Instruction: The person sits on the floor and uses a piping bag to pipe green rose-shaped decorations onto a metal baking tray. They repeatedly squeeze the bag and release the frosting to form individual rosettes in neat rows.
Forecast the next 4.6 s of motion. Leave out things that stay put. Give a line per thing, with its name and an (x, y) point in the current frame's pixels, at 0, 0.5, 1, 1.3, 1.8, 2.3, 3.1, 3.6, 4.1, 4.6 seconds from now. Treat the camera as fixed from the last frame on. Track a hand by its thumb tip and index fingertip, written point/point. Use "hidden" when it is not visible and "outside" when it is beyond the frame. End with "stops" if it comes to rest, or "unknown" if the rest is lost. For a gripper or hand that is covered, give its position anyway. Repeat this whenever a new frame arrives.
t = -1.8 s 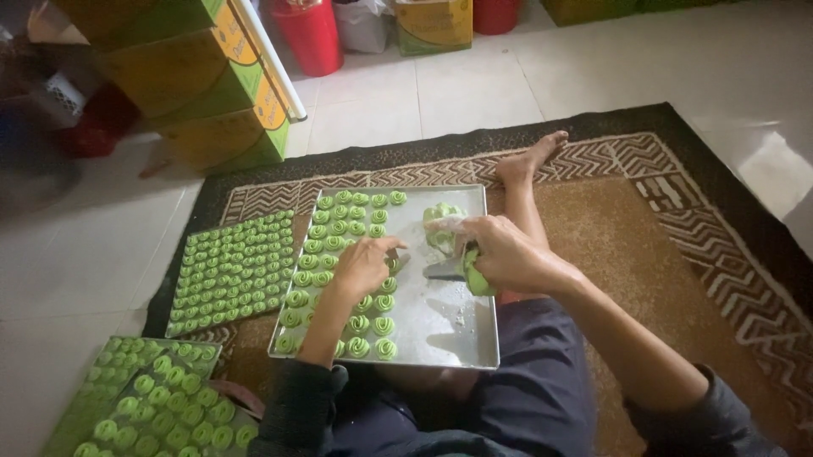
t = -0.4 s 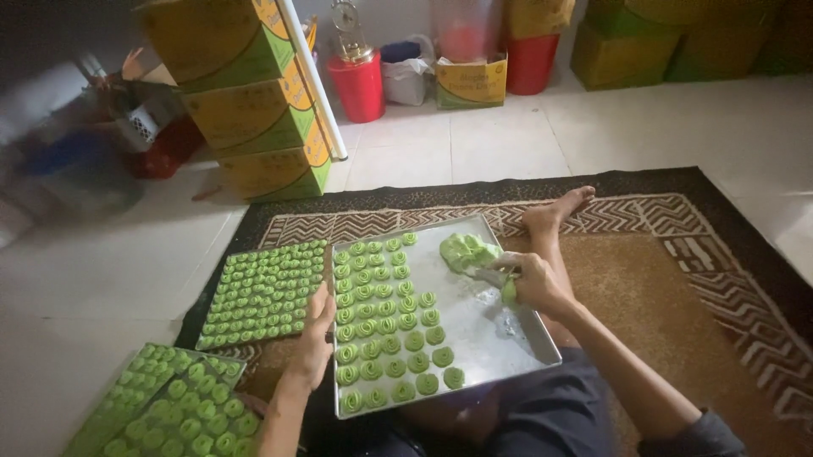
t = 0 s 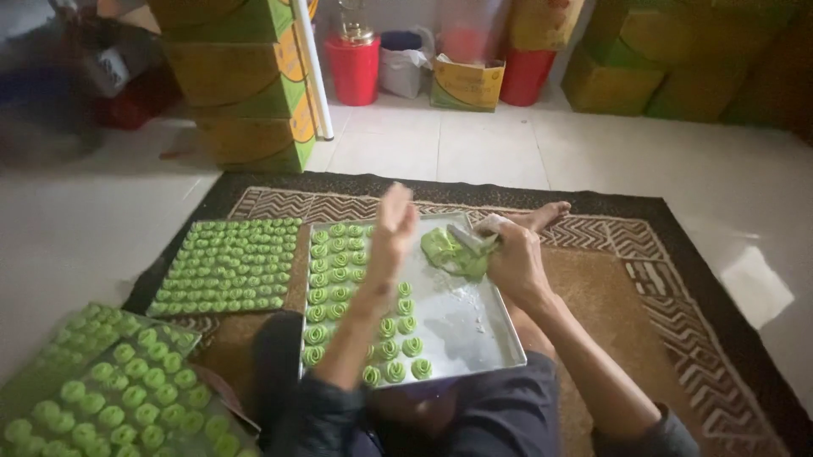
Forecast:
piping bag with metal nozzle: (476, 241) (451, 291) (447, 290) (436, 293) (441, 285) (428, 294) (484, 353) stops
lump of green dough: (450, 253) (450, 253) (450, 253) (450, 253) (450, 253) (444, 249) (445, 249) (459, 228) (448, 267) (444, 277)
left hand: (418, 206)/(399, 184) (446, 276)/(458, 277) (436, 269)/(447, 273) (413, 263)/(423, 274) (473, 283)/(454, 265) (439, 272)/(438, 260) (507, 343)/(489, 332) (509, 352)/(496, 336) (511, 345)/(497, 333) (509, 346)/(493, 332)
right hand: (493, 241)/(468, 230) (471, 286)/(461, 275) (457, 298)/(449, 281) (442, 308)/(430, 268) (453, 315)/(449, 286) (462, 258)/(452, 244) (437, 252)/(430, 224) (465, 230)/(476, 199) (472, 265)/(461, 270) (470, 282)/(467, 293)

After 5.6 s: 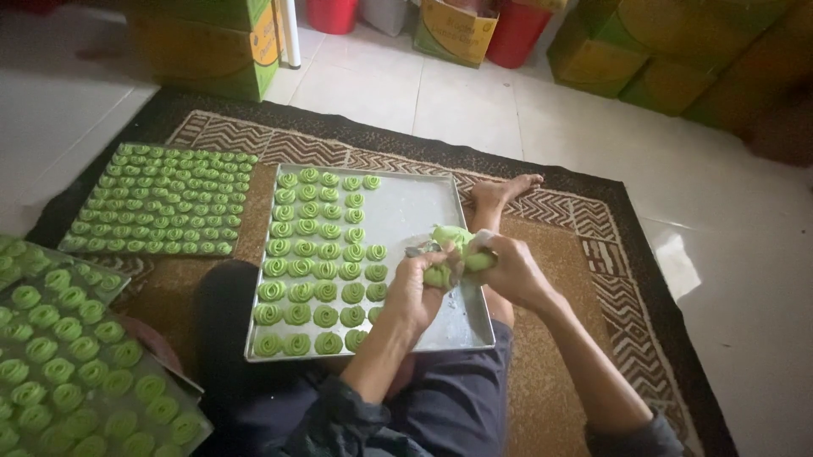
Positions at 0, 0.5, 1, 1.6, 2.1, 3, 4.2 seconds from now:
piping bag with metal nozzle: (432, 265) (429, 268) (441, 338) (454, 360) (448, 361) (447, 360) (418, 246)
left hand: (453, 253)/(444, 245) (445, 257)/(429, 247) (461, 328)/(470, 322) (478, 393)/(467, 354) (475, 388)/(458, 353) (475, 384)/(460, 349) (404, 223)/(419, 223)
right hand: (467, 273)/(464, 258) (497, 213)/(508, 198) (415, 157)/(439, 191) (409, 231)/(404, 243) (424, 210)/(410, 226) (456, 304)/(447, 321) (426, 276)/(406, 261)

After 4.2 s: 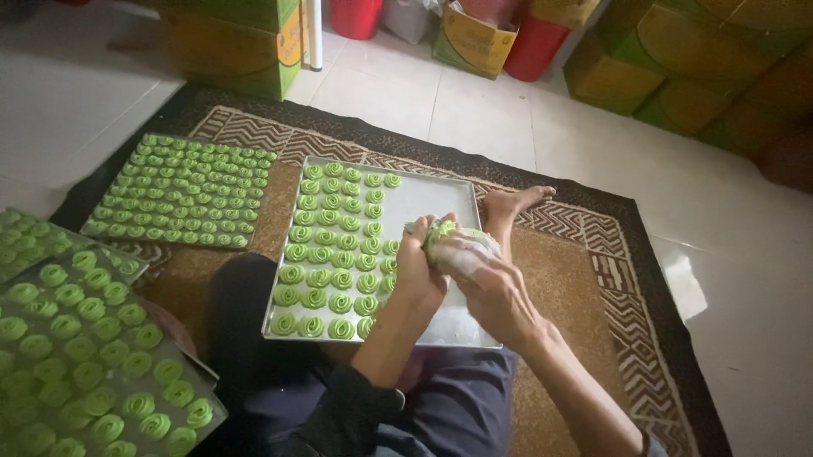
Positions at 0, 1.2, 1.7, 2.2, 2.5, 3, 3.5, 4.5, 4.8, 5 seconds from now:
piping bag with metal nozzle: (434, 237) (430, 247) (432, 252) (445, 267) (449, 265) (456, 265) (459, 267) (465, 270) (494, 257) (526, 253)
green dough rosette: hidden hidden hidden hidden hidden hidden (430, 233) (433, 242) (453, 236) (468, 234)
left hand: (421, 217)/(435, 218) (405, 226)/(417, 224) (427, 219)/(426, 214) (449, 242)/(450, 239) (445, 235)/(448, 234) (455, 238)/(457, 235) (456, 244)/(460, 243) (463, 249)/(466, 252) (472, 248)/(491, 247) (474, 260)/(474, 252)
right hand: (442, 264)/(425, 248) (442, 279)/(446, 232) (449, 276)/(465, 213) (453, 271)/(449, 255) (449, 311)/(444, 251) (458, 259)/(450, 240) (457, 268)/(458, 254) (458, 265)/(469, 253) (479, 253)/(490, 231) (506, 253)/(509, 227)

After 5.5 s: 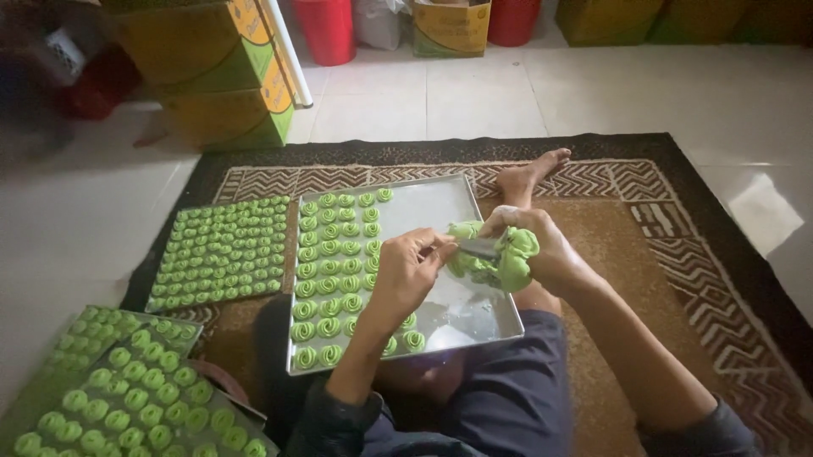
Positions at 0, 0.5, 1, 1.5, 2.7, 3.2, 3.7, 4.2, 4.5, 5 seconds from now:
piping bag with metal nozzle: (507, 255) (482, 287) (485, 291) (503, 273) (489, 277) (469, 263) (444, 279) (410, 270) (413, 270) (421, 272)
green dough rosette: (455, 234) (428, 228) (450, 247) (396, 231) (381, 249) stops
left hand: (455, 246)/(458, 249) (407, 219)/(414, 218) (447, 231)/(454, 228) (401, 232)/(403, 227) (385, 242)/(406, 218) (453, 243)/(455, 233) (435, 251)/(442, 253) (391, 245)/(417, 241) (407, 242)/(415, 227) (417, 245)/(426, 236)
right hand: (482, 258)/(478, 239) (468, 255)/(447, 238) (451, 259)/(455, 272) (492, 271)/(465, 213) (470, 274)/(446, 244) (466, 263)/(463, 244) (456, 276)/(446, 257) (429, 280)/(410, 260) (432, 291)/(423, 237) (433, 286)/(417, 257)

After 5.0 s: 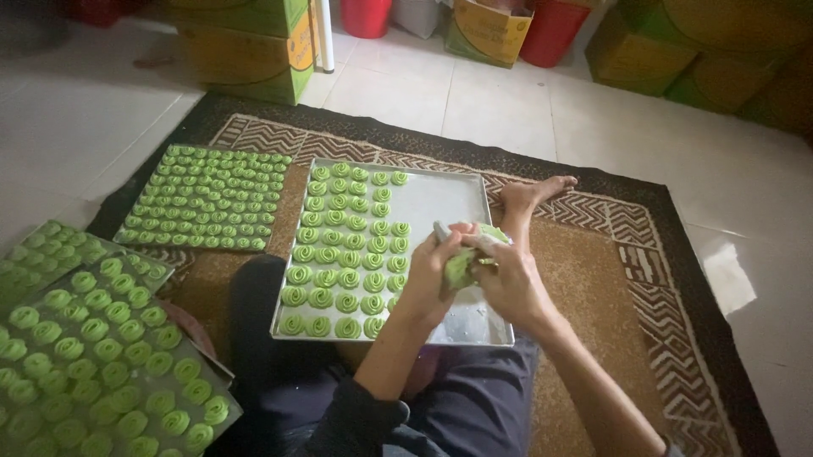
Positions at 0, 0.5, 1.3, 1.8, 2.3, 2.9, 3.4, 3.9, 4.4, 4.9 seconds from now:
piping bag with metal nozzle: (456, 259) (464, 259) (473, 265) (475, 268) (495, 267) (544, 257) (539, 258) (523, 283) (530, 274) (529, 276)
green dough rosette: hidden hidden (445, 228) (444, 234) (464, 238) (500, 229) (478, 222) (488, 227) (457, 201) (407, 207)
left hand: (458, 231)/(465, 224) (468, 229)/(469, 227) (470, 244)/(478, 242) (474, 245)/(479, 244) (475, 236)/(505, 235) (490, 237)/(497, 219) (464, 213)/(466, 211) (470, 215)/(474, 213) (451, 198)/(456, 192) (407, 210)/(411, 207)
right hand: (467, 274)/(458, 243) (474, 259)/(465, 238) (471, 260)/(472, 247) (480, 261)/(481, 256) (484, 254)/(490, 241) (517, 256)/(517, 235) (520, 257)/(515, 216) (497, 255)/(477, 233) (518, 248)/(500, 204) (517, 245)/(495, 206)

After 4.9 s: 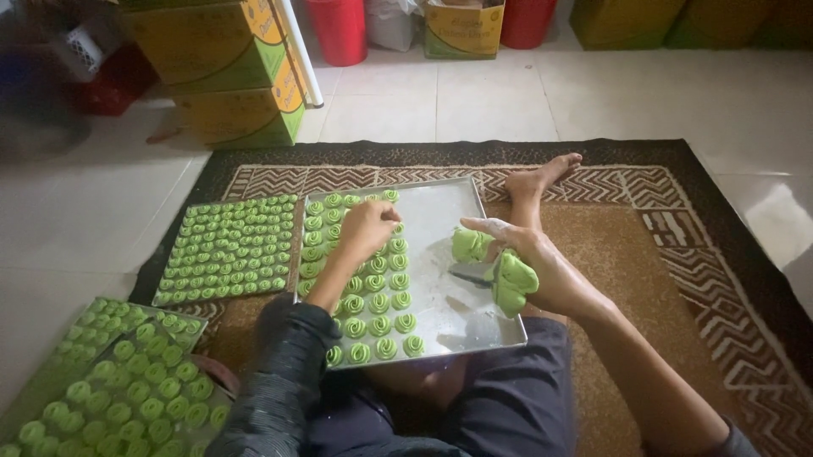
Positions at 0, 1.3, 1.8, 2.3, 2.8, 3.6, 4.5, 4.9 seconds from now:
piping bag with metal nozzle: (506, 279) (489, 264) (450, 286) (415, 275) (409, 280) (419, 287) (437, 287) (446, 286)
green dough rosette: (395, 227) (367, 245) stops
left hand: (398, 229)/(401, 226) (432, 238)/(434, 215) (439, 256)/(442, 268) (390, 249)/(401, 252) (394, 247)/(399, 242) (410, 250)/(422, 242) (428, 256)/(436, 252) (436, 259)/(444, 258)
right hand: (486, 251)/(460, 216) (483, 260)/(475, 236) (458, 288)/(452, 266) (425, 305)/(424, 238) (414, 302)/(403, 270) (427, 322)/(409, 257) (443, 277)/(434, 267) (451, 274)/(446, 264)

